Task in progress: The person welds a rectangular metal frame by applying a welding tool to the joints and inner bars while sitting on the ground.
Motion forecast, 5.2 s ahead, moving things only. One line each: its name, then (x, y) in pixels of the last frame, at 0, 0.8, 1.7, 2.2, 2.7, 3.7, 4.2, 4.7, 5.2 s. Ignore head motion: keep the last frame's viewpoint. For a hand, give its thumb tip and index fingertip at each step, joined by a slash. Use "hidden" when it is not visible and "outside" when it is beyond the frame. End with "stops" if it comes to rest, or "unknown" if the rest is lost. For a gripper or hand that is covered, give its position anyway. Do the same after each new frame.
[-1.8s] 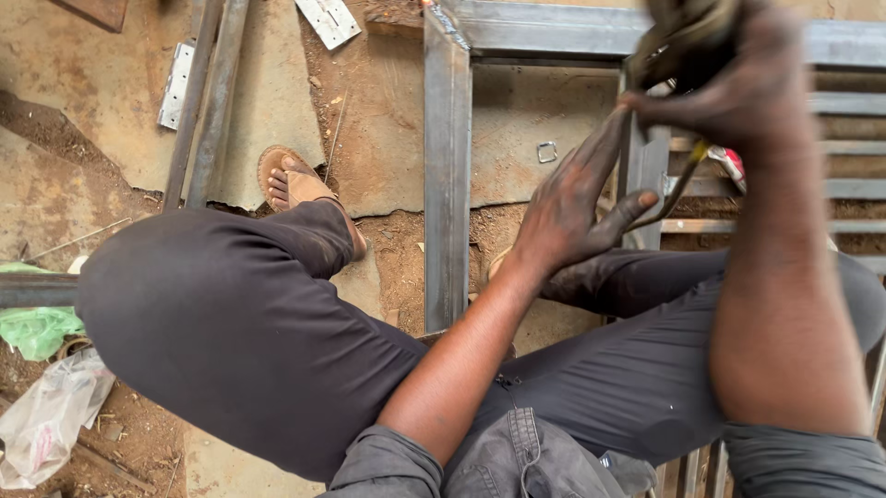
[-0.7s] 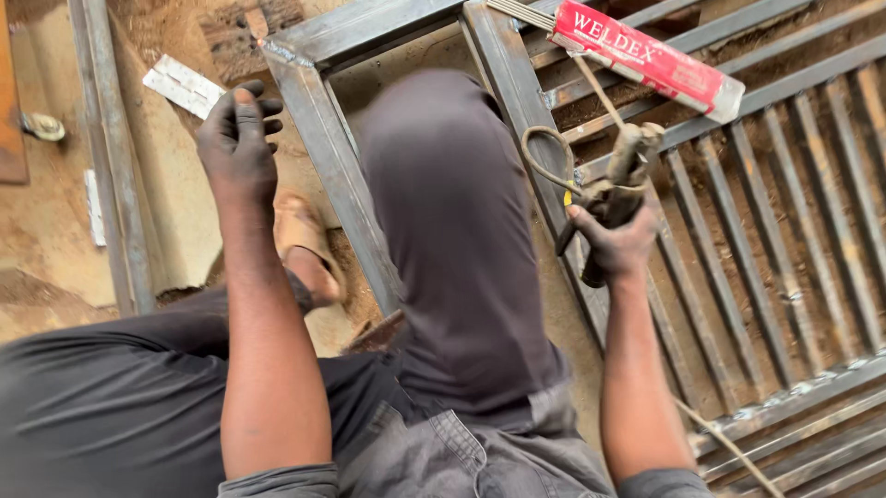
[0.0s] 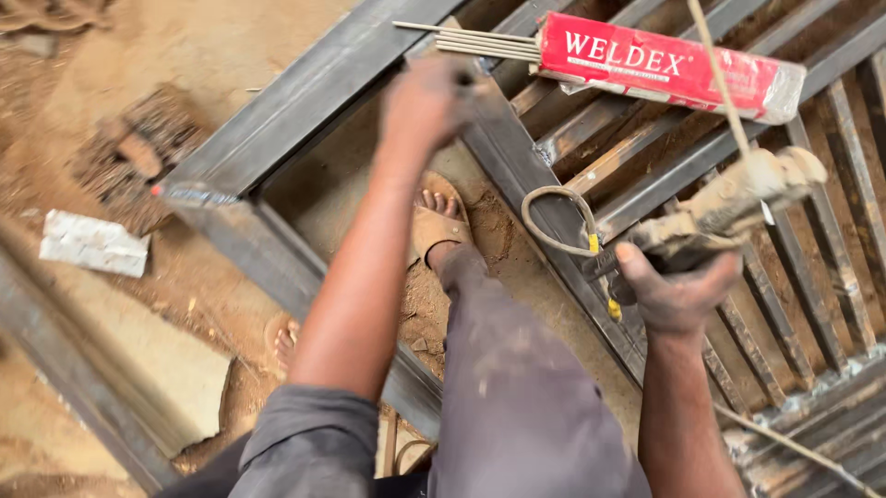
welding electrode holder with rod: (699, 225) (587, 216) (503, 207) (504, 209) (507, 208) (516, 201) stops
left hand: (479, 93)/(461, 81) (476, 176)/(474, 154) (477, 269)/(474, 249) (477, 270)/(476, 255) (478, 269)/(474, 252) (481, 263)/(477, 241) stops
right hand: (628, 246)/(697, 213) (538, 256)/(582, 197) (459, 242)/(492, 199) (464, 245)/(500, 204) (462, 242)/(494, 200) (466, 232)/(504, 194) (471, 233)/(503, 194) (467, 229)/(503, 187) (470, 231)/(501, 197)

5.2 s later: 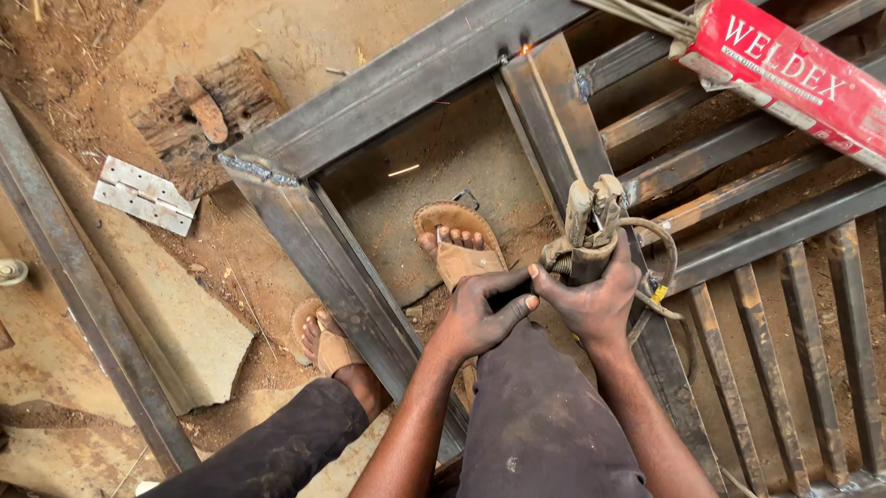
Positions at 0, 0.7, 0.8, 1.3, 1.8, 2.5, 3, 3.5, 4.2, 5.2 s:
welding electrode holder with rod: (591, 243) (603, 238) (604, 235) (606, 230) (608, 231) (607, 233) (603, 227) (602, 227) (603, 222) (764, 87)
left hand: (539, 301)/(532, 269) (543, 300)/(534, 259) (545, 300)/(535, 257) (547, 300)/(538, 252) (545, 298)/(536, 249) (544, 298)/(536, 248) (544, 297)/(534, 247) (541, 299)/(530, 247) (545, 297)/(534, 245) (682, 177)/(666, 142)
right hand: (535, 265)/(574, 235) (545, 255)/(591, 224) (545, 253)/(592, 221) (546, 247)/(592, 218) (548, 249)/(596, 214) (549, 247)/(596, 212) (544, 243)/(588, 213) (544, 245)/(586, 215) (545, 240)/(587, 211) (698, 138)/(715, 53)

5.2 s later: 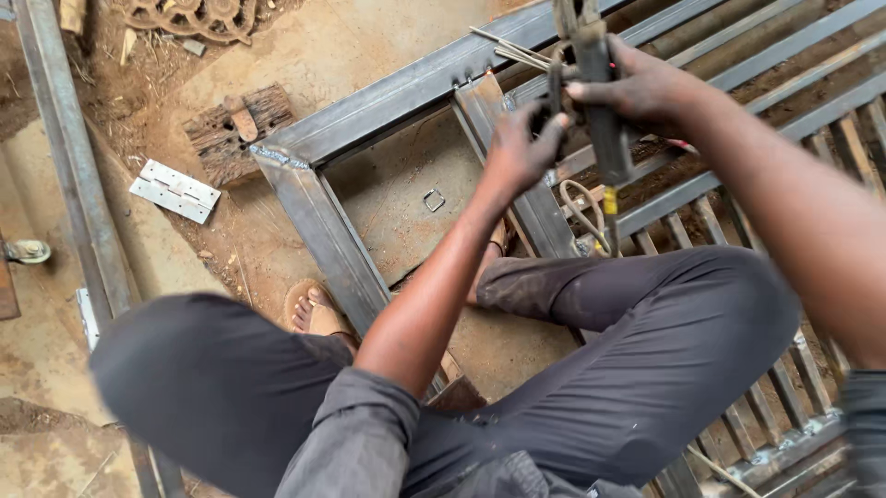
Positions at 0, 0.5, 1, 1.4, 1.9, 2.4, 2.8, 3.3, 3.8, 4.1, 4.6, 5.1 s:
welding electrode holder with rod: (592, 66) (570, 138) (542, 107) (549, 122) (548, 118) (538, 122) stops
left hand: (563, 118)/(555, 108) (541, 147)/(531, 148) (515, 132)/(506, 135) (511, 140)/(509, 153) (514, 145)/(510, 160) (506, 149)/(504, 162) (505, 150)/(505, 161) (503, 151)/(503, 165) stops
right hand: (567, 95)/(569, 59) (572, 139)/(556, 130) (542, 119)/(539, 107) (546, 142)/(532, 140) (548, 144)/(537, 154) (537, 145)/(534, 155) (539, 148)/(535, 155) stops

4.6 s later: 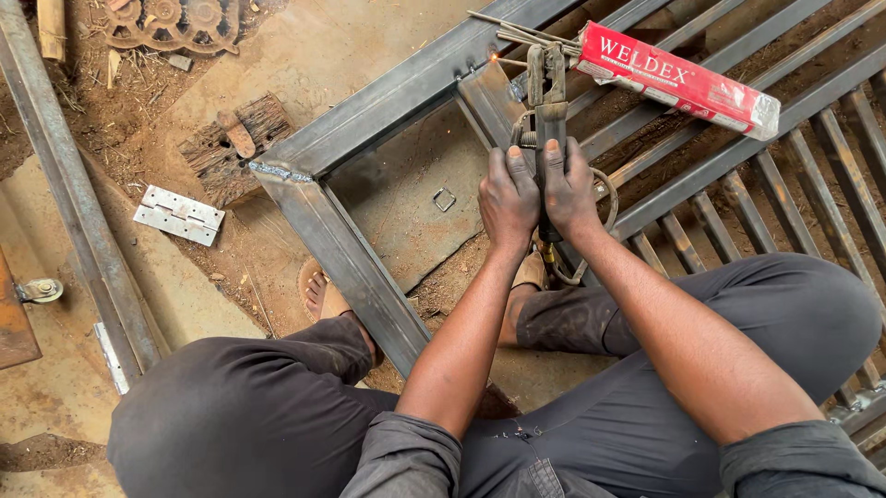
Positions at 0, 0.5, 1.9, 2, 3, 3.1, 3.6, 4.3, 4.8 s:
welding electrode holder with rod: (550, 115) (552, 113) (534, 121) (534, 121) (535, 122) (536, 121) (535, 122) (544, 111) (522, 116)
right hand: (550, 144)/(548, 152) (552, 145)/(548, 150) (537, 150)/(535, 157) (537, 151)/(535, 158) (537, 151)/(537, 157) (537, 152)/(536, 158) (537, 151)/(538, 156) (542, 140)/(543, 151) (526, 145)/(533, 139)

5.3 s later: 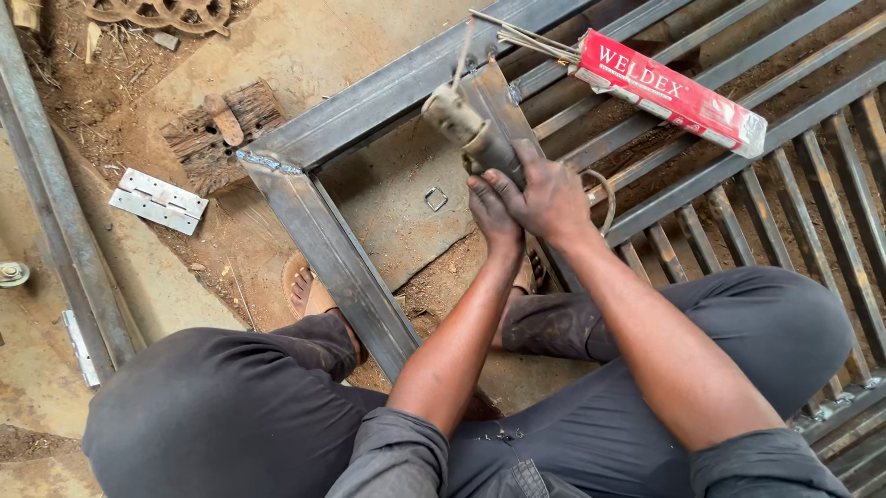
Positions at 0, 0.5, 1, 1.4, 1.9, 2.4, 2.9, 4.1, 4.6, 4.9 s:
welding electrode holder with rod: (480, 141) (542, 123) (574, 113) (562, 111) (557, 114) (554, 114) (557, 111) (545, 118) stops
left hand: (478, 176)/(505, 167) (507, 161)/(516, 169) (533, 144)/(532, 147) (519, 150)/(528, 162) (519, 151)/(525, 161) (517, 151)/(522, 159) (518, 151)/(525, 162) (511, 158)/(515, 164) stops
right hand: (495, 174)/(519, 149) (542, 151)/(545, 162) (577, 141)/(547, 138) (561, 142)/(551, 151) (556, 143)/(549, 157) (554, 142)/(548, 152) (556, 142)/(548, 153) (545, 147)/(542, 160) stops

